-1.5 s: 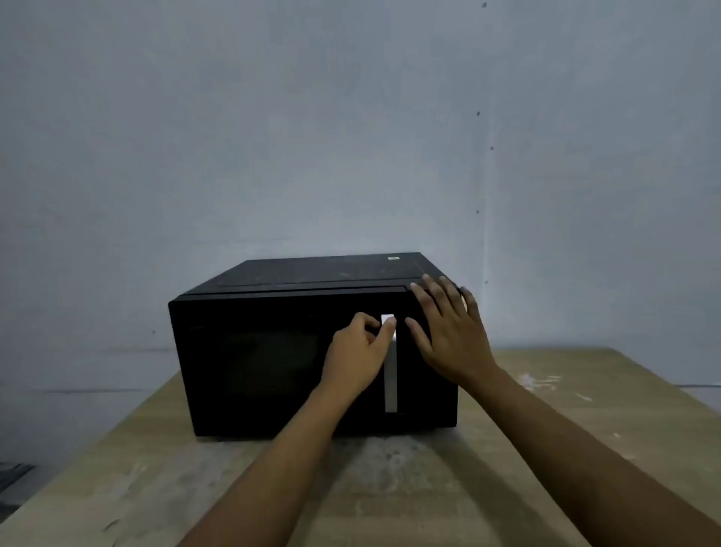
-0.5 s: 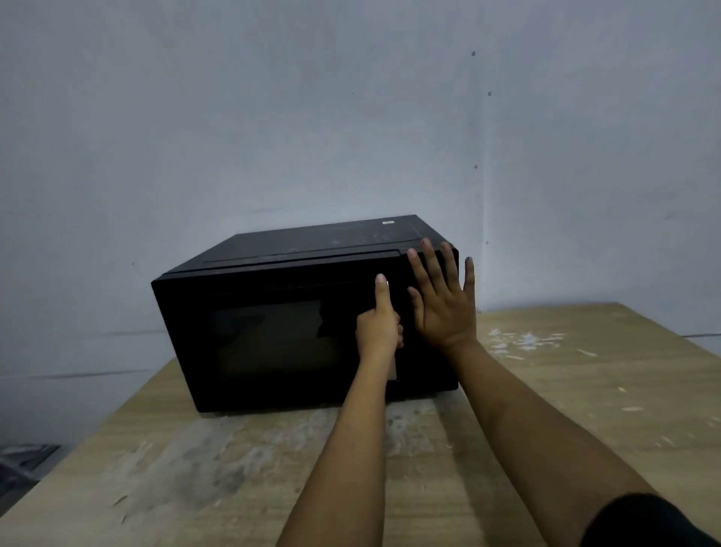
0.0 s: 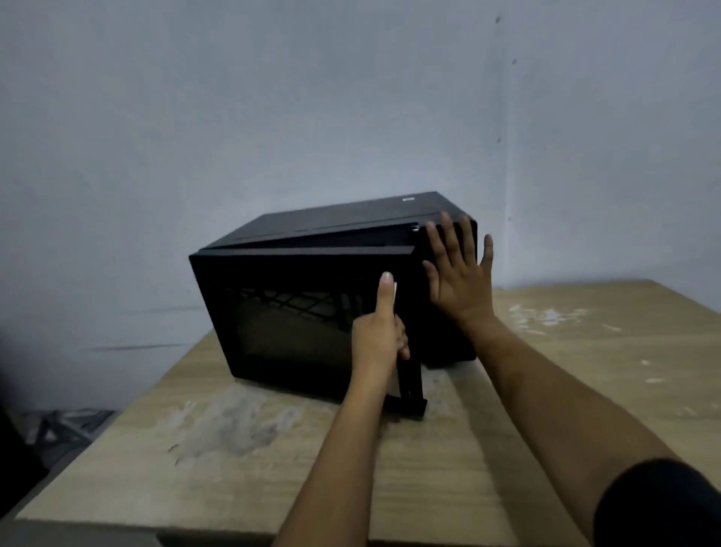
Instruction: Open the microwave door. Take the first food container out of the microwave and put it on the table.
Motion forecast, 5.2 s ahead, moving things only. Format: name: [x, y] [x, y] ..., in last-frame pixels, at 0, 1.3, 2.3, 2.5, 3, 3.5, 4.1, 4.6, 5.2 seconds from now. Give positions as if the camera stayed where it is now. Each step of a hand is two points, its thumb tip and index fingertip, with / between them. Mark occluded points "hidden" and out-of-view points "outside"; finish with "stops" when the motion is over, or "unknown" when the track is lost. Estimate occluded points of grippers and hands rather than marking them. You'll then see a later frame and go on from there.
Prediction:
black microwave door: [306, 329] [291, 361] [185, 430] [145, 440] [109, 423] [109, 410] stops
left hand: [388, 275]/[407, 314] [394, 301]/[360, 234] [135, 416]/[136, 324] [48, 427]/[50, 345] outside outside [283, 364]/[269, 324] [321, 396]/[300, 372] [319, 395]/[299, 373]
right hand: [431, 261]/[437, 226] [426, 260]/[434, 228] [185, 326]/[186, 298] [133, 352]/[150, 306] [92, 396]/[101, 322] [159, 382]/[156, 330] [297, 343]/[308, 315] [321, 298]/[339, 274] [332, 291]/[338, 287]

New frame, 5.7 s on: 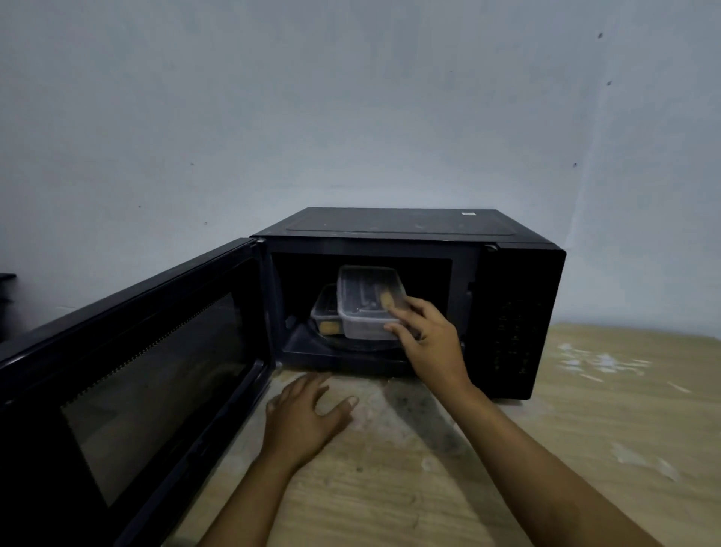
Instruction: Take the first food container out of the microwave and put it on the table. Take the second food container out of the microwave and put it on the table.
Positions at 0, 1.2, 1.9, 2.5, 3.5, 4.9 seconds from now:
clear lidded container with pale food: [371, 301] [569, 450] [583, 408] [590, 406] [596, 409] [596, 409]
left hand: [360, 402]/[338, 376] [573, 449]/[543, 434] [486, 442]/[472, 415] [490, 447]/[471, 415] [369, 412]/[356, 394] [323, 307]/[306, 319]
right hand: [391, 325]/[391, 305] [582, 447]/[596, 411] [593, 408]/[606, 390] [617, 386]/[616, 389] [381, 385]/[394, 357] [386, 382]/[392, 356]

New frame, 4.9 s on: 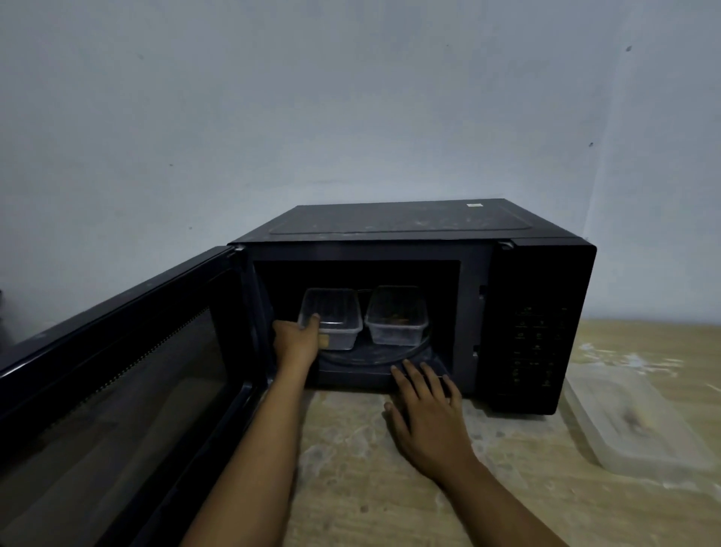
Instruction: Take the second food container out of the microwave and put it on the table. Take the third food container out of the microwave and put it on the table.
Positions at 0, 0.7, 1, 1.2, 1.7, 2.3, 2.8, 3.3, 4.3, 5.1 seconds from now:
clear lidded container with yellow food: [331, 318] [327, 337] [321, 350] [317, 363] [342, 394] [402, 425] [637, 447] outside [715, 422] outside
left hand: [316, 317]/[298, 331] [319, 333]/[318, 344] [308, 359]/[319, 360] [303, 354]/[311, 365] [320, 379]/[329, 400] [381, 404]/[398, 422] [615, 421]/[611, 434] [692, 396]/[659, 381] [698, 426]/[651, 395] [571, 406]/[544, 377]
right hand: [389, 401]/[395, 369] [389, 405]/[395, 373] [389, 405]/[396, 371] [389, 408]/[395, 368] [393, 391]/[382, 378] [406, 405]/[438, 348] [665, 430]/[700, 361] outside [712, 411]/[720, 392] [610, 398]/[610, 357]

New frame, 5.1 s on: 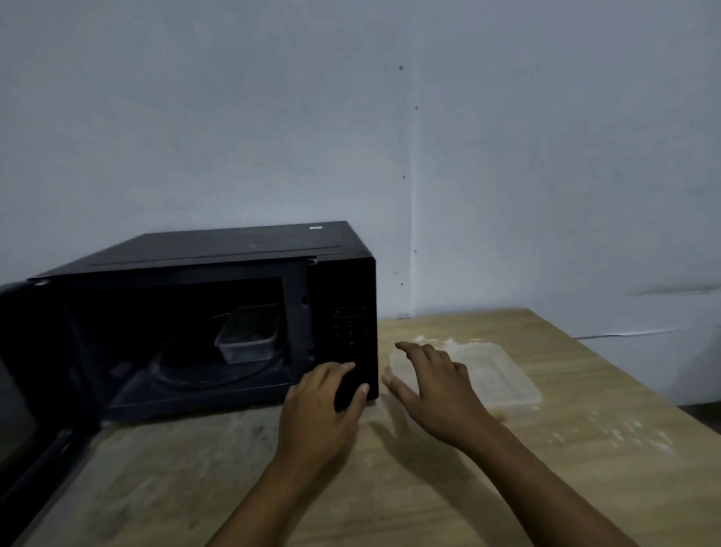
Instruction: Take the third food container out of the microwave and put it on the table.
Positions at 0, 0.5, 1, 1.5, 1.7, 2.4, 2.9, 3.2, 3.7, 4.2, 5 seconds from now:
clear lidded container with reddish-brown food: [249, 334] [249, 334] [249, 334] [249, 334] [242, 336] [214, 351] [172, 386] [184, 411] [284, 436] [443, 397] [568, 377]
left hand: [362, 385]/[353, 366] [231, 416]/[222, 392] [220, 417]/[208, 397] [220, 334]/[212, 359] [216, 340]/[207, 356] [198, 343]/[202, 352] [157, 379]/[169, 385] [175, 396]/[192, 404] [274, 427]/[287, 422] [438, 390]/[433, 397] [489, 388]/[467, 367]
right hand: [388, 373]/[395, 341] [242, 418]/[257, 370] [232, 428]/[246, 381] [237, 426]/[246, 380] [240, 426]/[246, 378] [240, 428]/[245, 381] [238, 428]/[246, 385] [245, 403]/[258, 370] [312, 425]/[326, 375] [449, 399]/[470, 349] [569, 368]/[574, 344]

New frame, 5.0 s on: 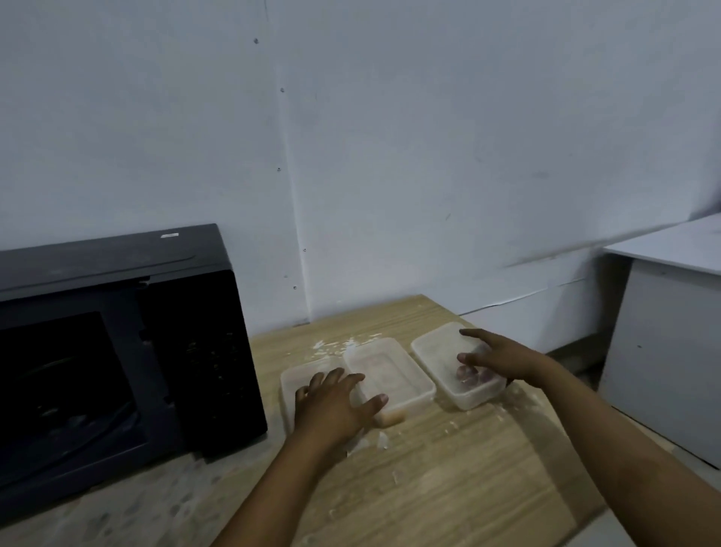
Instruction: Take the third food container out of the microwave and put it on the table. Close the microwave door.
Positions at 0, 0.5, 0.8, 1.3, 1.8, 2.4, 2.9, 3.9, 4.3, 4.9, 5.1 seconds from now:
clear lidded container with reddish-brown food: [457, 364] [442, 361] [444, 362] [450, 358] stops
left hand: [385, 394]/[365, 373] [389, 391]/[367, 370] [386, 386]/[363, 367] [296, 396]/[281, 355] outside unknown
right hand: [458, 354]/[460, 328] [436, 353]/[445, 339] [433, 348]/[441, 336] [309, 326]/[314, 315] [22, 342]/[40, 294] [49, 337]/[70, 284] [47, 335]/[68, 282] [73, 333]/[93, 283] [146, 298]/[160, 277] [135, 314]/[149, 272] [69, 367]/[89, 289]

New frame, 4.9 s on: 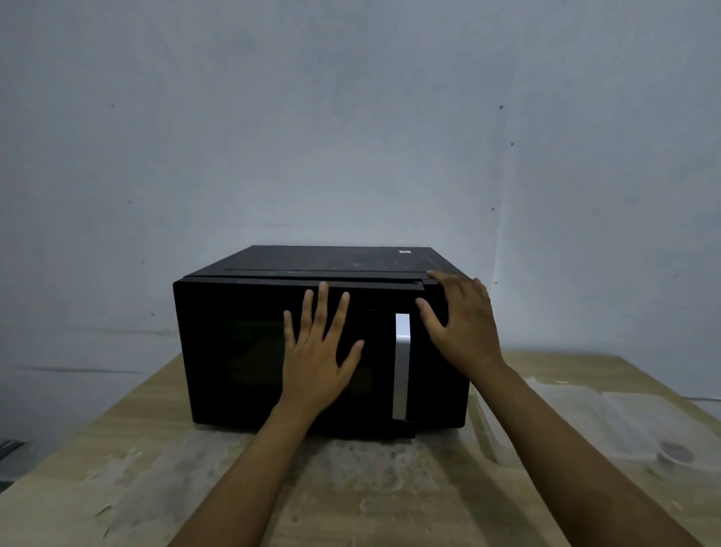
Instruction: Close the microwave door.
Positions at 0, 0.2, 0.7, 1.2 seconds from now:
left hand: [359, 342]/[339, 295] [356, 353]/[330, 304] [354, 357]/[327, 310] [352, 354]/[329, 311]
right hand: [423, 300]/[432, 275] [387, 323]/[403, 278] [372, 333]/[387, 287] [371, 332]/[386, 288]

